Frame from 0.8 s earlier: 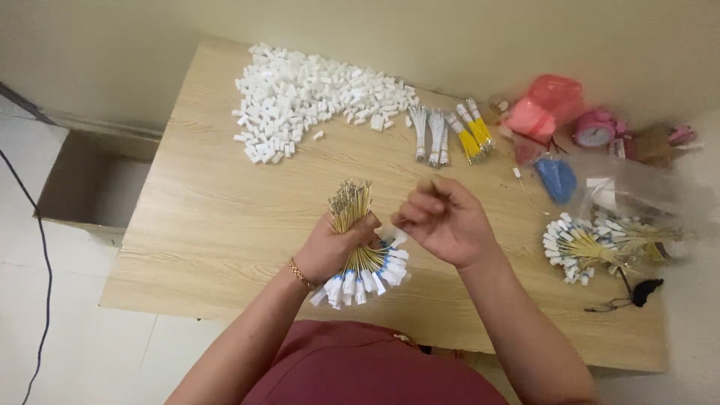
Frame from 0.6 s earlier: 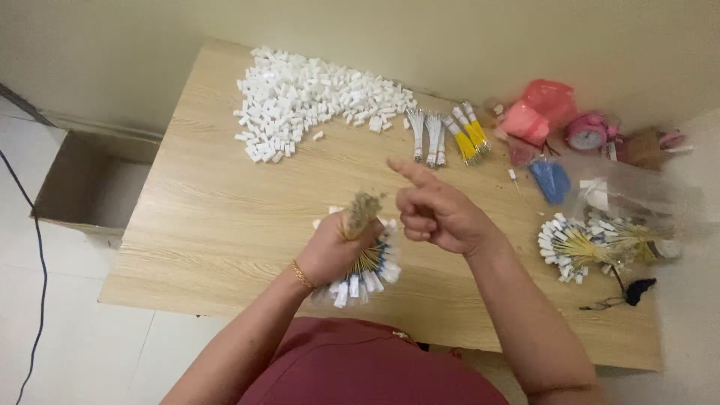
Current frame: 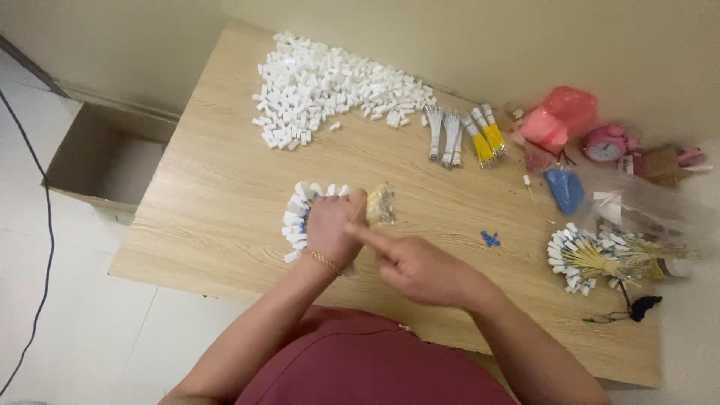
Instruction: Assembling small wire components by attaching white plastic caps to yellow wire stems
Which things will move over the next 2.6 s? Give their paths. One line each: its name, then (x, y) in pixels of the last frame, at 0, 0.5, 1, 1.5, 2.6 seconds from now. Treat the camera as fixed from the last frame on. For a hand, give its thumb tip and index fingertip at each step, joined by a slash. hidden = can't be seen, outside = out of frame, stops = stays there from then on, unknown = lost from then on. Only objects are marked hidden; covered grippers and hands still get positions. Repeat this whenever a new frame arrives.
bundle of yellow wires with white caps: (335, 218) (349, 222) (348, 232) (335, 227) (437, 266)
left hand: (358, 211)/(355, 213) (362, 187)/(361, 196) (370, 241)/(368, 175) (355, 230)/(360, 195) (430, 277)/(440, 257)
right hand: (380, 262)/(350, 221) (435, 216)/(414, 195) (406, 207)/(378, 188) (354, 240)/(361, 205) (454, 271)/(455, 267)

